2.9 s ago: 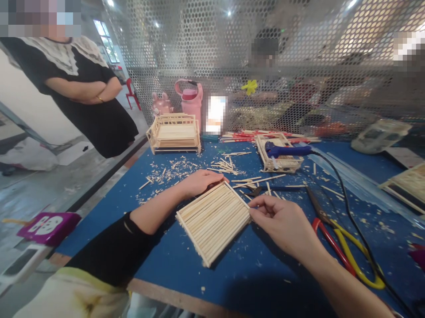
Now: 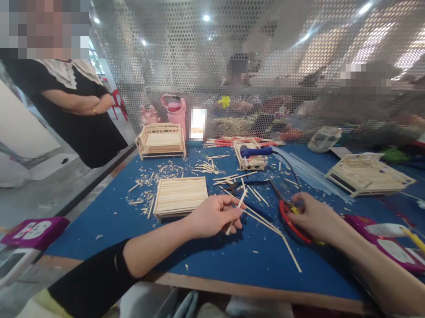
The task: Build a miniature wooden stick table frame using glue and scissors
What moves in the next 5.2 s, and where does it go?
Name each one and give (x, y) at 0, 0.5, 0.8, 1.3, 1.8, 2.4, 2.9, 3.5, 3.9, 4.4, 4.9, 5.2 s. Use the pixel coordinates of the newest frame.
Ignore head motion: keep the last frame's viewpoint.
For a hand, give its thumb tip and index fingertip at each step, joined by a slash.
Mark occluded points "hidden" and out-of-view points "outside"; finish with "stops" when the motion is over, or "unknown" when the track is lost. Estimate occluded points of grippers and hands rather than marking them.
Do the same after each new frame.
flat wooden stick table frame: (181, 196) (181, 196) (181, 196) (181, 196) (181, 196) (181, 196) (181, 196) (181, 196) (181, 196) (188, 203) (193, 212) (193, 212)
short wooden stick: (236, 211) (231, 214) (234, 215) (235, 216) (237, 217) hidden hidden (250, 262) (227, 208) (224, 193) (217, 197) (215, 197)
red and yellow handled scissors: (292, 216) (287, 221) (283, 225) (276, 231) (281, 233) (268, 238) (310, 211) (292, 209) stops
left hand: (249, 211)/(244, 212) (241, 213)/(242, 215) (242, 219)/(249, 213) (238, 220)/(246, 225) (238, 223)/(244, 227) (239, 218)/(259, 226) (250, 226)/(256, 243) (258, 239)/(250, 242) (232, 190)/(222, 196) (202, 184)/(205, 184) (206, 187)/(210, 184) (208, 184)/(213, 186)

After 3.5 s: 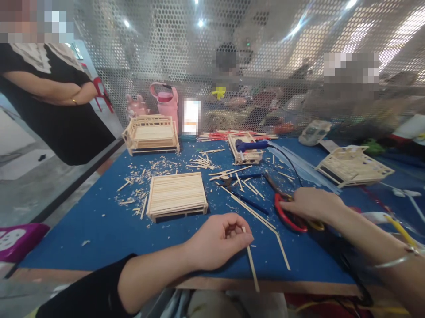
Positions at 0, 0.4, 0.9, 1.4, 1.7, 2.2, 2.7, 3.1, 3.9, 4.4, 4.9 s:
flat wooden stick table frame: (177, 194) (177, 194) (184, 203) (189, 212) (190, 212) (189, 212) (188, 212) (217, 225) (218, 226) (218, 225) (217, 223)
short wooden stick: (252, 261) (228, 208) (222, 191) (214, 195) (212, 195) (212, 195) (213, 194) (220, 190) stops
left hand: (259, 238)/(250, 240) (234, 189)/(221, 195) (198, 182)/(201, 182) (203, 185)/(206, 181) (204, 181)/(209, 183) (205, 185)/(212, 186) (202, 185)/(204, 187) (204, 190)/(207, 192) (203, 188)/(207, 189) (204, 186)/(205, 189) (206, 185)/(205, 188)
right hand: (276, 201)/(301, 206) (223, 213)/(223, 212) (216, 190)/(219, 193) (213, 198)/(216, 197) (213, 196)/(216, 195) (211, 196)/(216, 192) (216, 213)/(219, 203) (237, 204)/(226, 191) (232, 193)/(228, 196) stops

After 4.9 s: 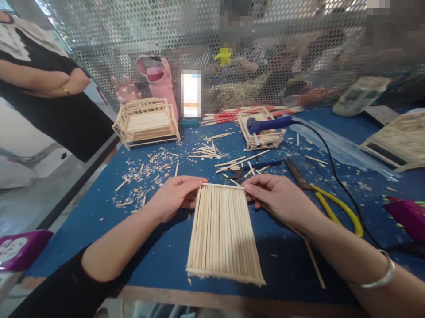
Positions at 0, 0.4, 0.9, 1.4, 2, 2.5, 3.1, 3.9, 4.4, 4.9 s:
flat wooden stick table frame: (224, 231) (223, 230) (223, 229) (224, 231) (223, 230) (224, 230) (225, 228) (223, 229) (223, 227) (204, 216)
short wooden stick: (223, 185) (226, 184) (227, 185) (224, 186) (223, 186) (226, 185) (227, 186) (226, 186) (225, 184) (236, 198)
left hand: (208, 182)/(208, 184) (212, 184)/(208, 184) (211, 183)/(208, 183) (205, 179)/(207, 185) (206, 180)/(207, 185) (210, 182)/(208, 185) (212, 183)/(208, 184) (210, 183)/(209, 184) (210, 183)/(207, 183) (227, 180)/(228, 178)
right hand: (240, 186)/(242, 192) (258, 167)/(253, 172) (248, 188)/(242, 190) (246, 187)/(243, 192) (247, 188)/(243, 190) (247, 187)/(242, 190) (247, 188)/(243, 191) (249, 187)/(245, 189) (245, 188)/(244, 190) (244, 223)/(248, 220)

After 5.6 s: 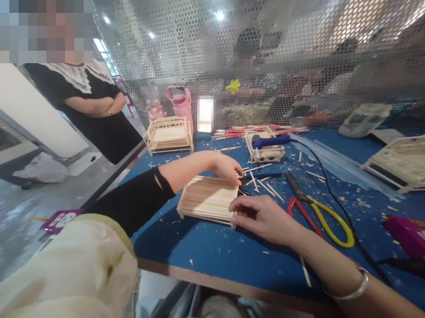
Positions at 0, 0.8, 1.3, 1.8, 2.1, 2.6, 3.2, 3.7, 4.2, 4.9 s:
flat wooden stick table frame: (209, 200) (202, 187) stops
short wooden stick: (236, 198) (245, 188) (252, 231) (249, 227) (246, 225) (246, 227) (257, 224) (250, 217) (248, 215) (246, 213)
red and yellow handled scissors: (312, 207) (312, 207) (304, 206) (320, 216) (304, 229) (289, 243) (297, 237) (299, 244) (294, 239) (305, 247)
left hand: (236, 184)/(243, 178) (204, 208)/(218, 193) (265, 218)/(259, 224) (266, 223)/(251, 219) (264, 222)/(252, 210) (262, 228)/(252, 216) (264, 230)/(267, 219) (253, 222)/(262, 229) (253, 227)/(268, 229) (248, 217)/(257, 208)
right hand: (231, 218)/(232, 217) (241, 208)/(248, 211) (295, 207)/(300, 202) (327, 225)/(307, 202) (300, 242)/(284, 209) (263, 242)/(261, 224) (275, 232)/(270, 227) (276, 261)/(268, 221) (277, 262)/(271, 225) (276, 247)/(285, 246)

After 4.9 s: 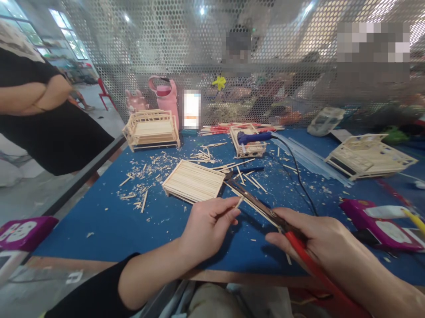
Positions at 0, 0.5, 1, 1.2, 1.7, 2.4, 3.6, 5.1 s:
flat wooden stick table frame: (194, 183) (194, 183) (194, 183) (194, 183) (194, 183) (194, 183) (194, 183) (199, 197)
short wooden stick: (236, 207) (255, 222) (237, 221) (237, 221) (237, 227) (236, 231) (231, 182) (242, 178)
red and yellow handled scissors: (290, 232) (281, 240) (289, 207) (288, 205) (276, 218) (279, 217) (290, 192) (290, 192)
left hand: (238, 210)/(246, 201) (247, 224)/(259, 223) (248, 209)/(244, 202) (246, 209)/(246, 205) (250, 213)/(248, 216) (251, 217)/(254, 217) (231, 173)/(227, 173) (203, 165)/(201, 169)
right hand: (265, 235)/(272, 233) (260, 228)/(265, 231) (282, 202)/(288, 203) (276, 201)/(285, 197) (277, 222)/(258, 203) (282, 220)/(262, 201) (227, 198)/(233, 198) (238, 182)/(237, 180)

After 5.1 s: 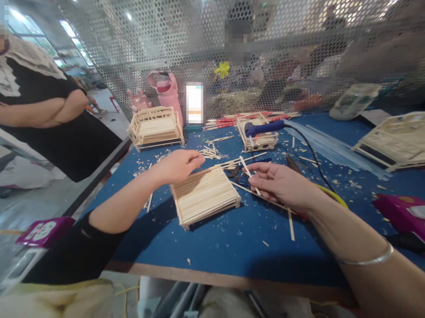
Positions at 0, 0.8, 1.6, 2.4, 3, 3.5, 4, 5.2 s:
flat wooden stick table frame: (205, 195) (206, 205) (207, 206) (207, 205) (205, 204) (205, 198) stops
short wooden stick: (250, 176) (228, 183) (229, 184) (229, 186) (228, 185) (232, 187) (234, 190) (234, 191)
left hand: (207, 163)/(205, 167) (211, 176)/(223, 172) (221, 173)/(227, 176) (221, 172)/(227, 176) (217, 174)/(221, 176) (225, 173)/(232, 176) (223, 173)/(237, 177) unknown
right hand: (244, 180)/(245, 177) (226, 190)/(230, 186) (225, 190)/(232, 193) (228, 201)/(234, 201) (227, 200)/(235, 200) (226, 200)/(234, 201) (235, 203)/(237, 201) (270, 131)/(266, 128)

